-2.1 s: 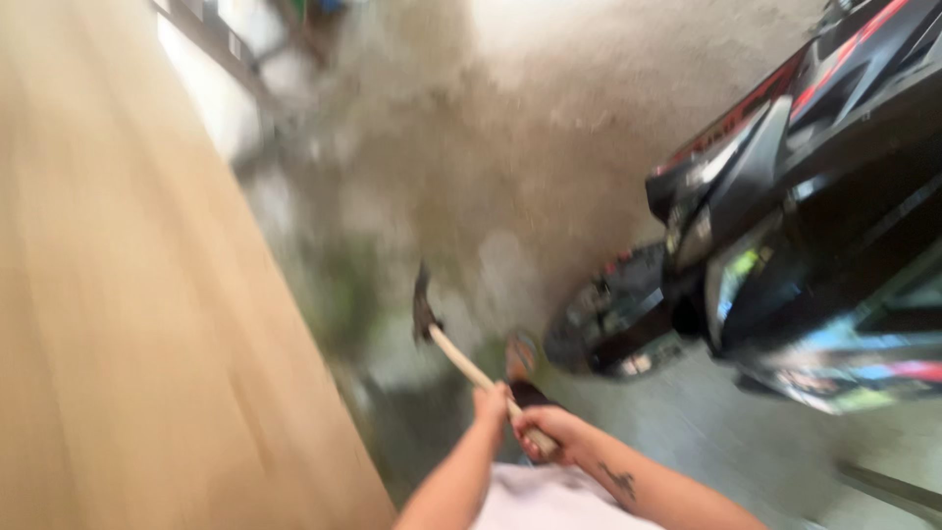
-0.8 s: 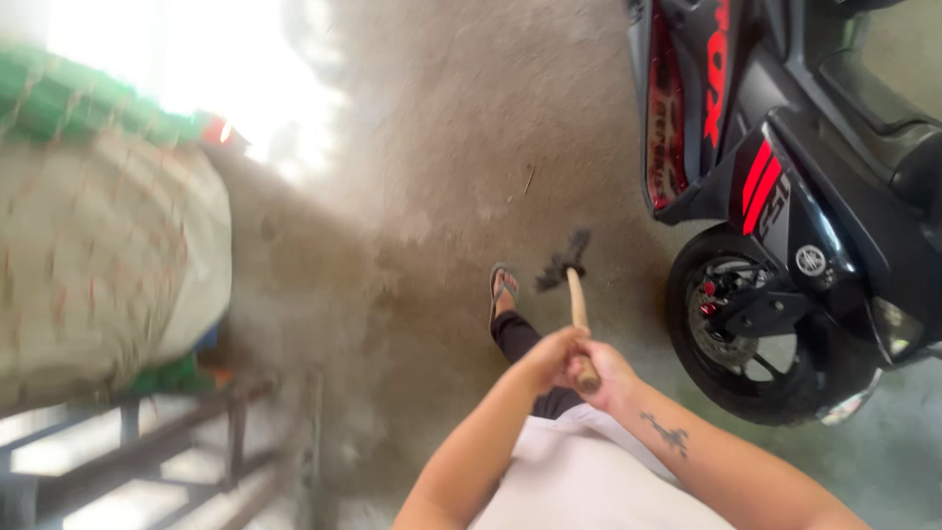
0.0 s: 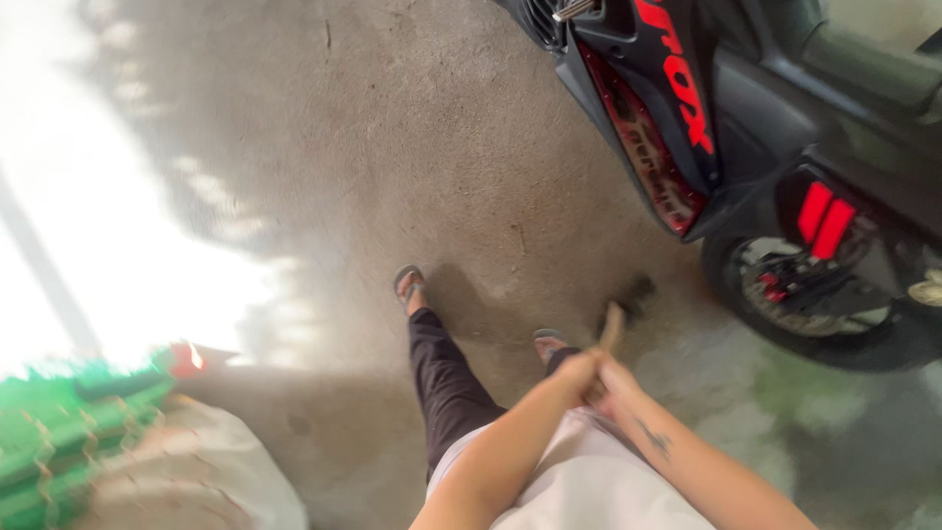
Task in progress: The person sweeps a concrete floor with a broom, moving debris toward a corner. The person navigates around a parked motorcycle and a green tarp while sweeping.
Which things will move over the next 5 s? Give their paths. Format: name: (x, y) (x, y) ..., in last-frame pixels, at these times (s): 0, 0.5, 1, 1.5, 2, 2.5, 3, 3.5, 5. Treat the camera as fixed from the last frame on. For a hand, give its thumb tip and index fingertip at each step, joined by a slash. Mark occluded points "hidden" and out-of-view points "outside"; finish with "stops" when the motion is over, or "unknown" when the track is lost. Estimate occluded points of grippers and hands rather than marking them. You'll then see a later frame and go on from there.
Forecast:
wooden-handled broom with dark bristles: (611, 330) (458, 197) (430, 218) (488, 247) outside (404, 90) outside (379, 77) (300, 117)
left hand: (607, 350)/(613, 365) (471, 309)/(468, 310) (426, 297)/(432, 293) (460, 313)/(464, 318) (354, 70)/(364, 71) (345, 148)/(360, 158) outside (313, 153)/(325, 169) (274, 192)/(279, 198)
right hand: (587, 352)/(578, 354) (448, 317)/(465, 302) (419, 273)/(426, 268) (432, 328)/(458, 317) (345, 76)/(349, 73) (310, 151)/(343, 153) outside (294, 146)/(326, 143) (263, 191)/(285, 186)

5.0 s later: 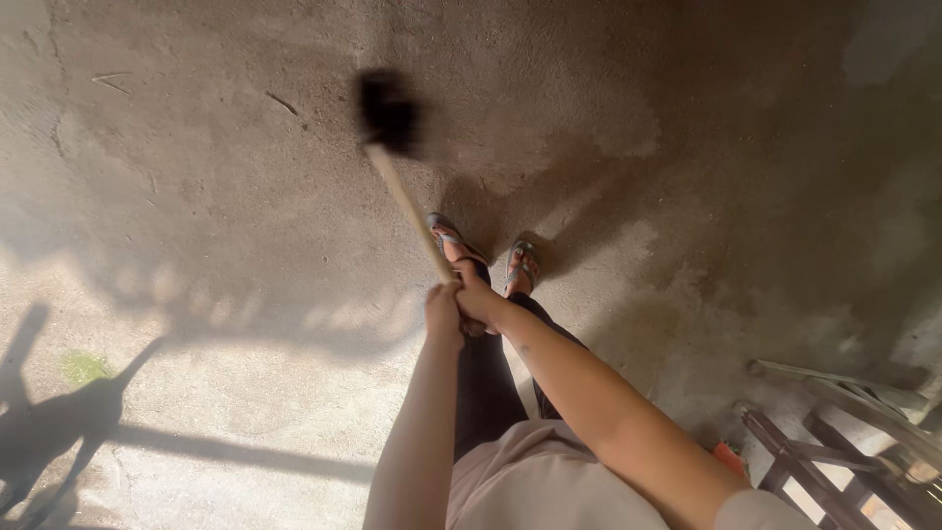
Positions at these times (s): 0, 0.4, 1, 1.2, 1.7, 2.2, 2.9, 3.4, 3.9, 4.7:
wooden-handled broom with dark bristles: (403, 199) (570, 195) (266, 210) (346, 207) (349, 280) (357, 226) (164, 238) (525, 133) outside (521, 74)
left hand: (462, 283)/(464, 282) (597, 346)/(597, 339) (346, 300)/(350, 299) (412, 342)/(412, 339) (353, 332)/(366, 341) (419, 374)/(423, 365) (250, 305)/(262, 307) (508, 281)/(516, 269) (617, 57)/(612, 61) (554, 159)/(563, 172)
right hand: (454, 292)/(456, 269) (574, 359)/(587, 327) (321, 315)/(330, 295) (359, 373)/(380, 352) (328, 353)/(348, 337) (369, 381)/(383, 369) (226, 331)/(236, 315) (493, 282)/(513, 264) (618, 65)/(636, 37) (539, 185)/(548, 163)

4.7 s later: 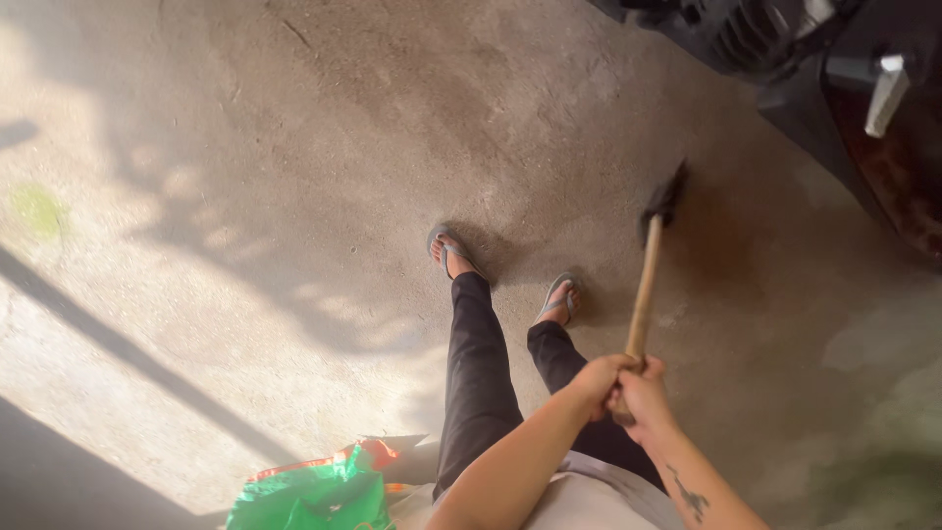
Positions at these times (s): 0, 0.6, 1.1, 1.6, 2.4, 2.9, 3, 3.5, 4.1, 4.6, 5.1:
wooden-handled broom with dark bristles: (648, 277) (348, 51) (492, 61) outside outside outside outside outside (532, 270) (406, 75) (485, 129)
left hand: (637, 357)/(638, 372) (433, 174)/(437, 182) (480, 132)/(501, 144) (490, 26)/(511, 39) outside outside outside outside (578, 220)/(592, 209) (466, 48)/(479, 41) (554, 42)/(575, 40)
right hand: (614, 370)/(629, 354) (413, 196)/(416, 173) (485, 135)/(485, 140) (483, 63)/(499, 28) outside outside outside outside (618, 239)/(587, 229) (479, 40)/(453, 26) (582, 41)/(556, 53)

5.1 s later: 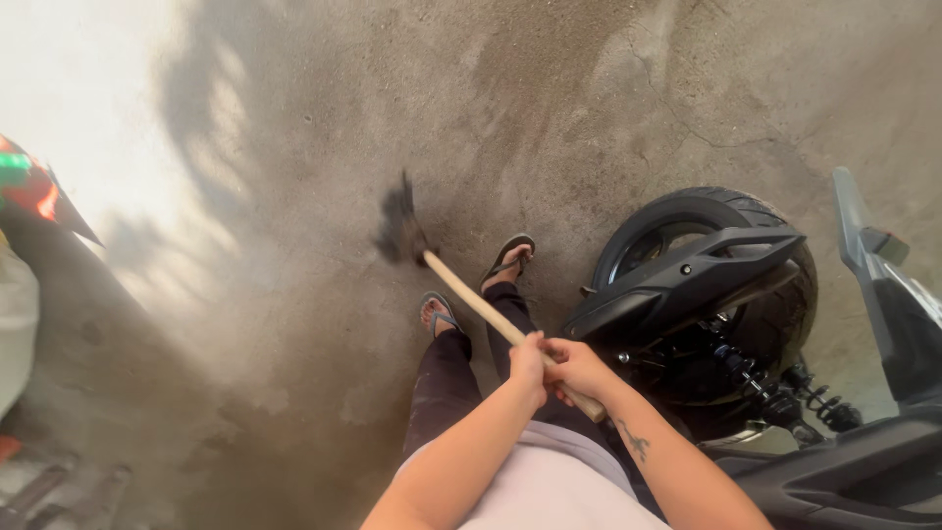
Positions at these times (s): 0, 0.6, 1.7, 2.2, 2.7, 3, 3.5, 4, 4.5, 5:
wooden-handled broom with dark bristles: (471, 297) (551, 197) (546, 94) (419, 130) (325, 254) outside (432, 105) outside (323, 122) outside
left hand: (538, 333)/(541, 339) (583, 276)/(583, 277) (516, 234)/(511, 234) (463, 212)/(477, 212) (392, 278)/(405, 276) (432, 196)/(443, 196) (519, 123)/(516, 148) (545, 56)/(545, 74) (414, 119)/(428, 124) (377, 40)/(382, 63)
right hand: (542, 375)/(531, 349) (606, 316)/(607, 279) (583, 150)/(583, 143) (478, 260)/(481, 214) (393, 284)/(385, 269) (545, 94)/(550, 58) (542, 155)/(522, 134) outside (444, 122)/(427, 108) outside

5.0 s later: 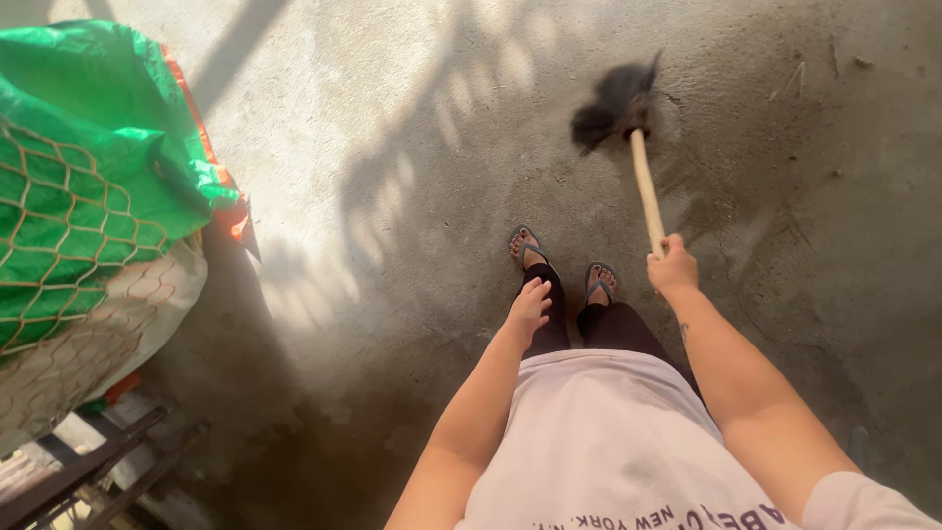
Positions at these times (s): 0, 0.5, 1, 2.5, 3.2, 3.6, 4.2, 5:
wooden-handled broom with dark bristles: (643, 174) (457, 248) (669, 69) (601, 11) (476, 60) outside outside outside
left hand: (547, 283)/(539, 278) (517, 278)/(516, 281) (514, 254)/(512, 252) (582, 123)/(566, 139) (550, 91)/(551, 112) (555, 9)/(545, 32) outside/(506, 8) outside
right hand: (649, 259)/(659, 247) (521, 302)/(521, 286) (650, 193)/(662, 178) (648, 94)/(653, 83) (559, 104)/(558, 97) outside outside outside

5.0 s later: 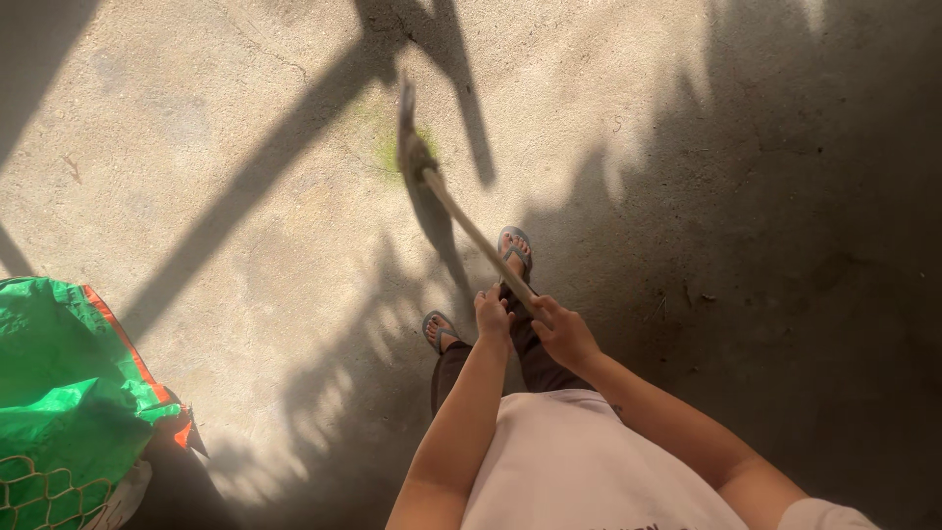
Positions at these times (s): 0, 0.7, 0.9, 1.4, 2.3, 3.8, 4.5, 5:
wooden-handled broom with dark bristles: (464, 221) (605, 62) (429, 153) (475, 65) (269, 190) outside (234, 58) outside
left hand: (494, 285)/(488, 286) (507, 238)/(504, 234) (470, 231)/(480, 230) (398, 194)/(410, 200) (351, 208)/(360, 213) (435, 47)/(449, 62) (314, 78)/(330, 91) outside
right hand: (535, 322)/(535, 298) (616, 196)/(627, 178) (518, 257)/(515, 236) (518, 148)/(525, 145) (369, 232)/(348, 215) outside (313, 63)/(313, 56) outside

